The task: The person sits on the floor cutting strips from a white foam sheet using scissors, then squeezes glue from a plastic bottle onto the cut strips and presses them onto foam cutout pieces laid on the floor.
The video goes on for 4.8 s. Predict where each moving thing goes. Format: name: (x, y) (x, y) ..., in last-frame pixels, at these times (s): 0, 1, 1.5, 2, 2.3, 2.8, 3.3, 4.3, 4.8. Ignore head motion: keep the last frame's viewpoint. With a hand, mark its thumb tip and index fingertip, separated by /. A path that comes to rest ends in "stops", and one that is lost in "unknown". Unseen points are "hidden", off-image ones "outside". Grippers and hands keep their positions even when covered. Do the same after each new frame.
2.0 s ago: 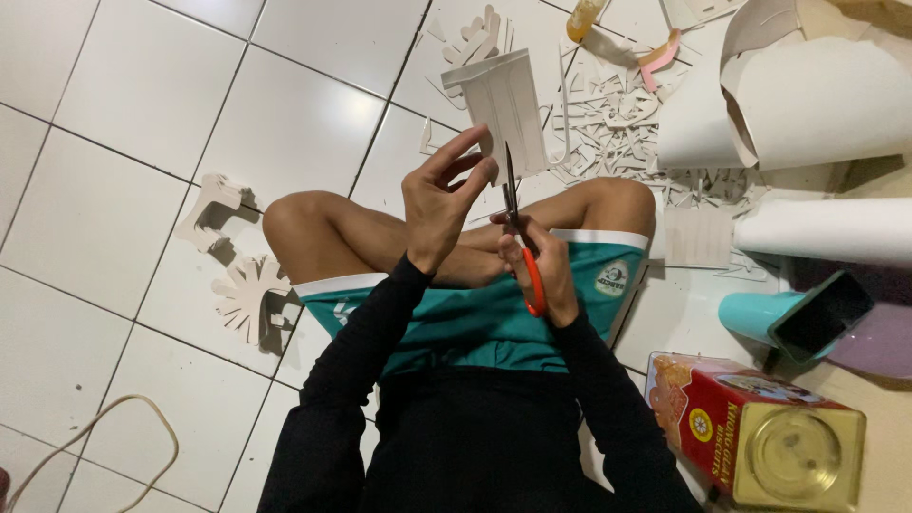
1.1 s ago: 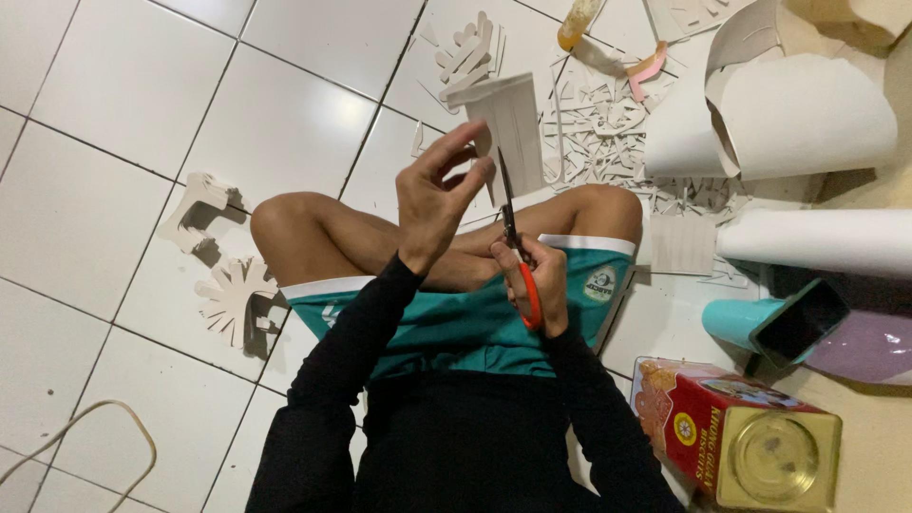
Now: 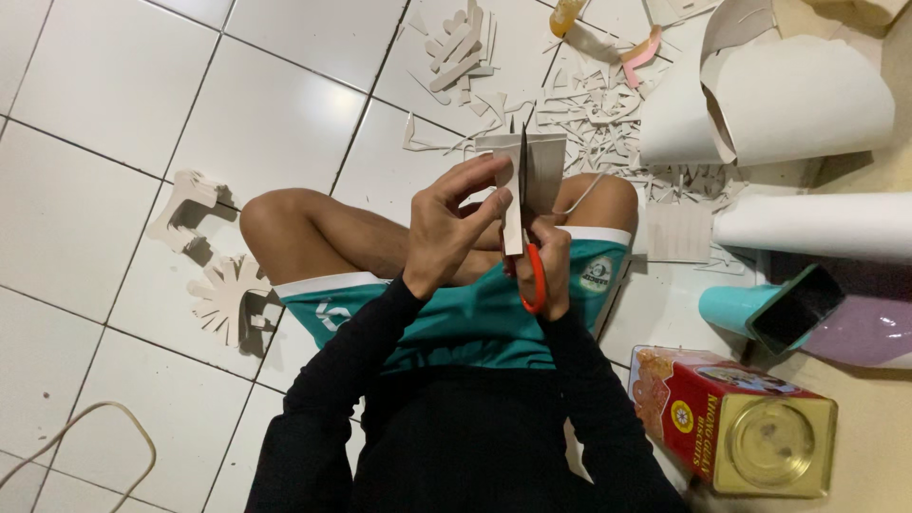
white foam strip: hidden hidden (479, 189) (470, 189) (465, 173) (474, 140) (493, 129) (516, 182) (499, 160)
left hand: (505, 195)/(505, 159) (494, 203)/(514, 174) (497, 195)/(499, 143) (501, 187)/(498, 171) (500, 182)/(481, 151) (495, 170)/(469, 145) (494, 172)/(492, 130) (509, 186)/(508, 147) (475, 173)/(497, 148)
right hand: (514, 231)/(505, 241) (520, 233)/(509, 226) (514, 226)/(501, 224) (505, 214)/(497, 223) (510, 221)/(495, 220) (508, 224)/(491, 221) (504, 232)/(494, 237) (509, 232)/(497, 217) (520, 235)/(510, 235)

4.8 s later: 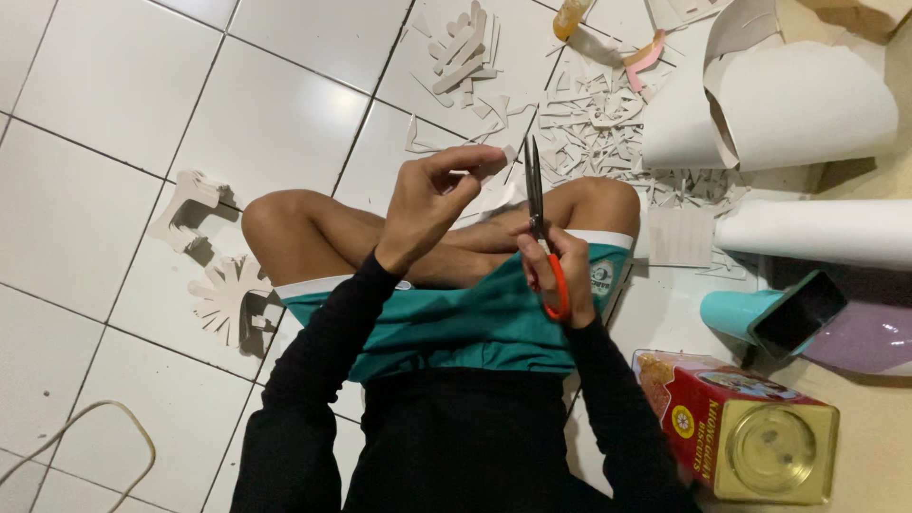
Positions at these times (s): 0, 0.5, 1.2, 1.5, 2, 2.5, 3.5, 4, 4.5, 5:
orange-handled scissors: (542, 235) (531, 240) (581, 235) (561, 240) (514, 231) (518, 236) (524, 253) (526, 248) (544, 238) (517, 236)
white foam sheet: hidden (524, 158) (527, 172) (515, 125) (488, 114) (502, 123) (502, 148) (497, 162) (466, 167) (437, 172)
white foam strip: (502, 162) (478, 159) (414, 58) stops
white foam strip: hidden hidden hidden hidden hidden hidden hidden hidden (468, 195) (475, 118)
left hand: (478, 176)/(499, 151) (458, 179)/(483, 166) (527, 179)/(526, 152) (511, 148)/(505, 129) (481, 160)/(476, 123) (493, 175)/(488, 135) (464, 180)/(484, 164) (460, 189)/(485, 175) (460, 191)/(469, 156) (470, 154)/(470, 134)
right hand: (522, 238)/(512, 237) (513, 244)/(516, 243) (572, 229)/(556, 242) (547, 238)/(536, 248) (500, 230)/(489, 219) (497, 236)/(496, 244) (513, 257)/(501, 258) (509, 253)/(506, 246) (522, 242)/(518, 236) (508, 237)/(493, 240)

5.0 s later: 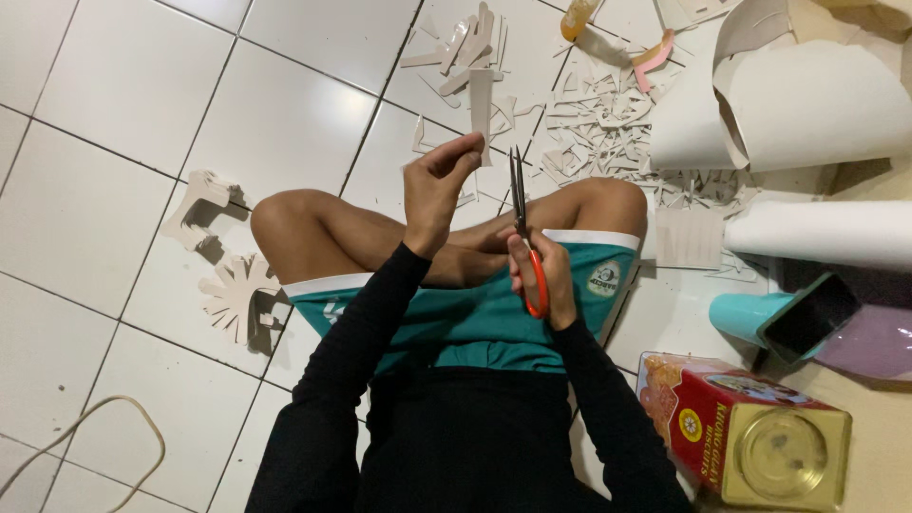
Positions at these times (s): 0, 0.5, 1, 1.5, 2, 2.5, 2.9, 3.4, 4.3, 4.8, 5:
orange-handled scissors: (523, 237) (524, 228) (528, 233) (533, 228) (533, 234) (539, 225) (542, 224) (543, 236) (524, 226) stops
white foam sheet: (444, 172) (416, 177) stops
white foam strip: (482, 118) (497, 116) (502, 121) (519, 168) (518, 180) (527, 212) (517, 217) (520, 181) (468, 179) (476, 143) (482, 137)
left hand: (477, 154)/(477, 135) (500, 169)/(492, 133) (506, 175)/(500, 140) (512, 182)/(511, 148) (513, 177)/(512, 142) (522, 202)/(526, 175) (517, 210)/(525, 180) (491, 190)/(516, 176) (503, 185)/(481, 144) (495, 170)/(480, 146) (492, 167)/(487, 134)
right hand: (513, 237)/(499, 241) (508, 226)/(498, 213) (508, 232)/(507, 239) (513, 229)/(502, 219) (511, 234)/(503, 241) (526, 241)/(515, 233) (528, 231)/(523, 238) (524, 238)/(514, 236) (509, 223)/(493, 221) (508, 229)/(496, 234) (507, 230)/(498, 238)

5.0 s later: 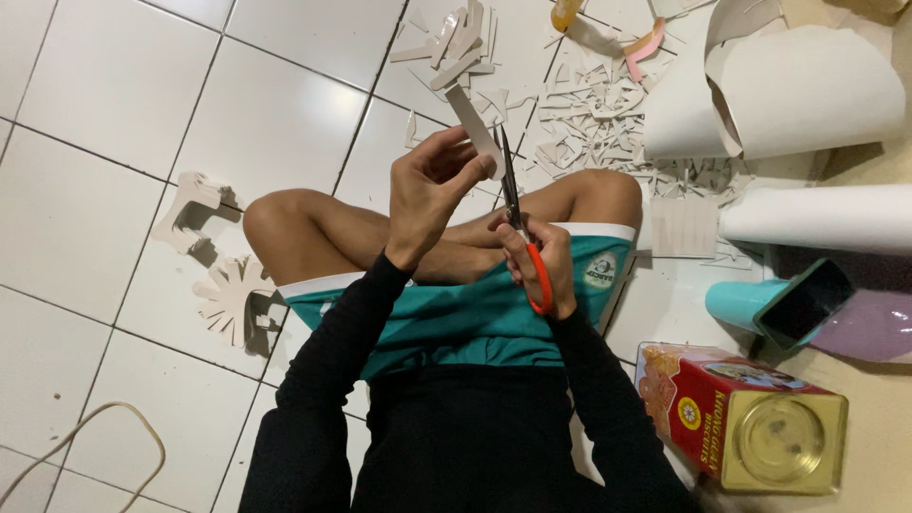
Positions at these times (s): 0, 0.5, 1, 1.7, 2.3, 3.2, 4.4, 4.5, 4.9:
orange-handled scissors: (519, 227) (520, 231) (537, 234) (522, 233) (493, 241) (511, 233) (532, 223) stops
white foam sheet: (408, 174) (408, 174) (408, 174) (427, 183) (424, 94) (452, 106) (500, 155) (508, 164) (493, 145)
white foam strip: (475, 131) (478, 127) (427, 91) (455, 71) stops
left hand: (485, 161)/(479, 128) (480, 162)/(474, 127) (424, 78)/(394, 22) (426, 169)/(425, 166) (458, 142)/(457, 119) (485, 163)/(474, 115) (513, 200)/(512, 161) (516, 206)/(521, 171) (494, 202)/(508, 165)
right hand: (502, 225)/(493, 233) (504, 228)/(504, 250) (523, 235)/(527, 219) (504, 235)/(505, 240) (478, 247)/(477, 244) (490, 231)/(493, 243) (519, 220)/(511, 213) (524, 224)/(521, 193) (516, 227)/(509, 218)

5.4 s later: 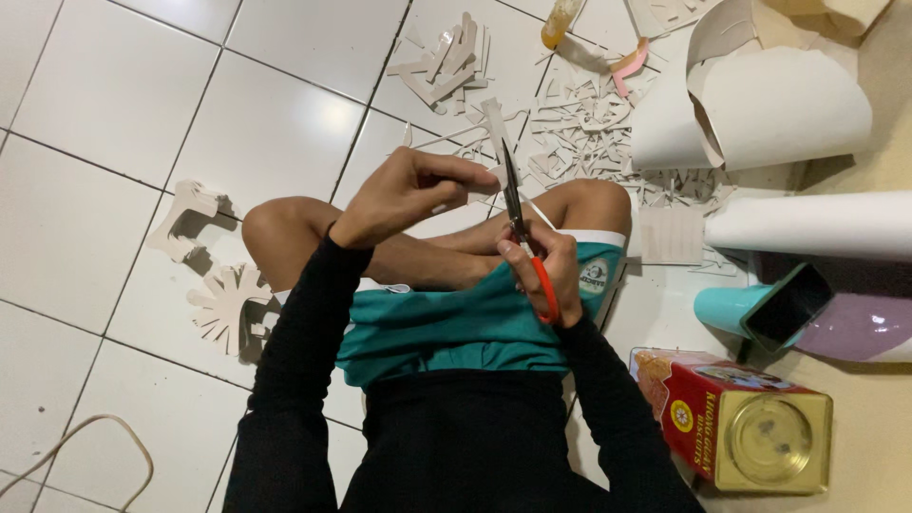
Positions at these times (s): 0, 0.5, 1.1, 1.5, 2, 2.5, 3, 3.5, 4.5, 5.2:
orange-handled scissors: (523, 239) (517, 215) (519, 219) (517, 226) (516, 234) (523, 232) (522, 233) (533, 235) (533, 220) (526, 142)
white foam sheet: (494, 134) (505, 125) (536, 138) (537, 169) (532, 192) (546, 199) (549, 208) hidden hidden hidden
white foam strip: hidden (457, 193) (458, 162) (471, 129) (485, 128) (499, 144) (508, 178) (497, 159) (434, 68) (439, 71)
left hand: (457, 191)/(485, 178) (495, 182)/(493, 167) (490, 181)/(464, 141) (485, 168)/(446, 135) (484, 171)/(479, 129) (496, 187)/(493, 145) (501, 187)/(497, 146) (467, 184)/(491, 155) (416, 76)/(385, 83) (489, 130)/(493, 83)
right hand: (504, 241)/(503, 245) (498, 215)/(491, 210) (503, 225)/(492, 224) (498, 228)/(491, 234) (495, 233)/(494, 245) (501, 235)/(495, 239) (504, 233)/(492, 227) (514, 237)/(510, 235) (521, 227)/(521, 243) (517, 159)/(531, 138)

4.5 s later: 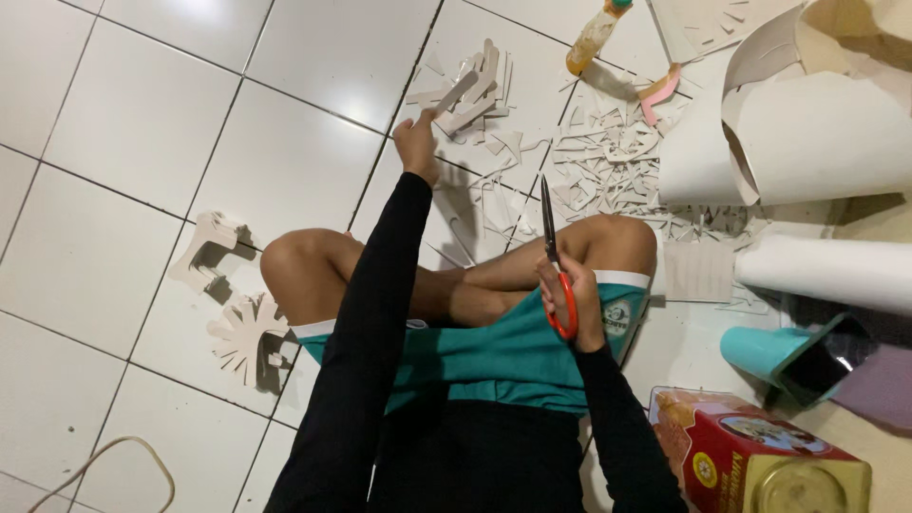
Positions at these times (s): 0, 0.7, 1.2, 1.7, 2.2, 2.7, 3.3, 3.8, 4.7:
orange-handled scissors: (553, 259) (547, 174) (576, 174) (568, 171) stops
pile of white foam strips: (466, 95) (466, 95) (469, 89) (463, 97) (463, 97) (463, 92) (434, 129) stops
plastic bottle of yellow glue: (593, 38) (593, 38) (593, 38) (593, 38) (593, 38) (593, 38) (603, 112) (612, 133) (646, 177)
green bottle cap: (621, 3) (621, 3) (621, 3) (621, 3) (621, 3) (621, 3) (568, 125) (514, 171) (458, 211)
left hand: (435, 101)/(404, 106) (509, 156)/(515, 109) (463, 79)/(459, 50) (396, 162)/(394, 126) (484, 175)/(466, 135) (511, 103)/(513, 61) (550, 184)/(555, 139) (524, 186)/(512, 153) (483, 128)/(460, 86)
right hand: (540, 262)/(540, 276) (537, 187)/(553, 164) (550, 179)/(593, 149) (461, 232)/(456, 192) (541, 194)/(553, 189) (637, 24)/(565, 52) (623, 98)/(599, 95) (584, 149)/(607, 120) (636, 180)/(653, 154)

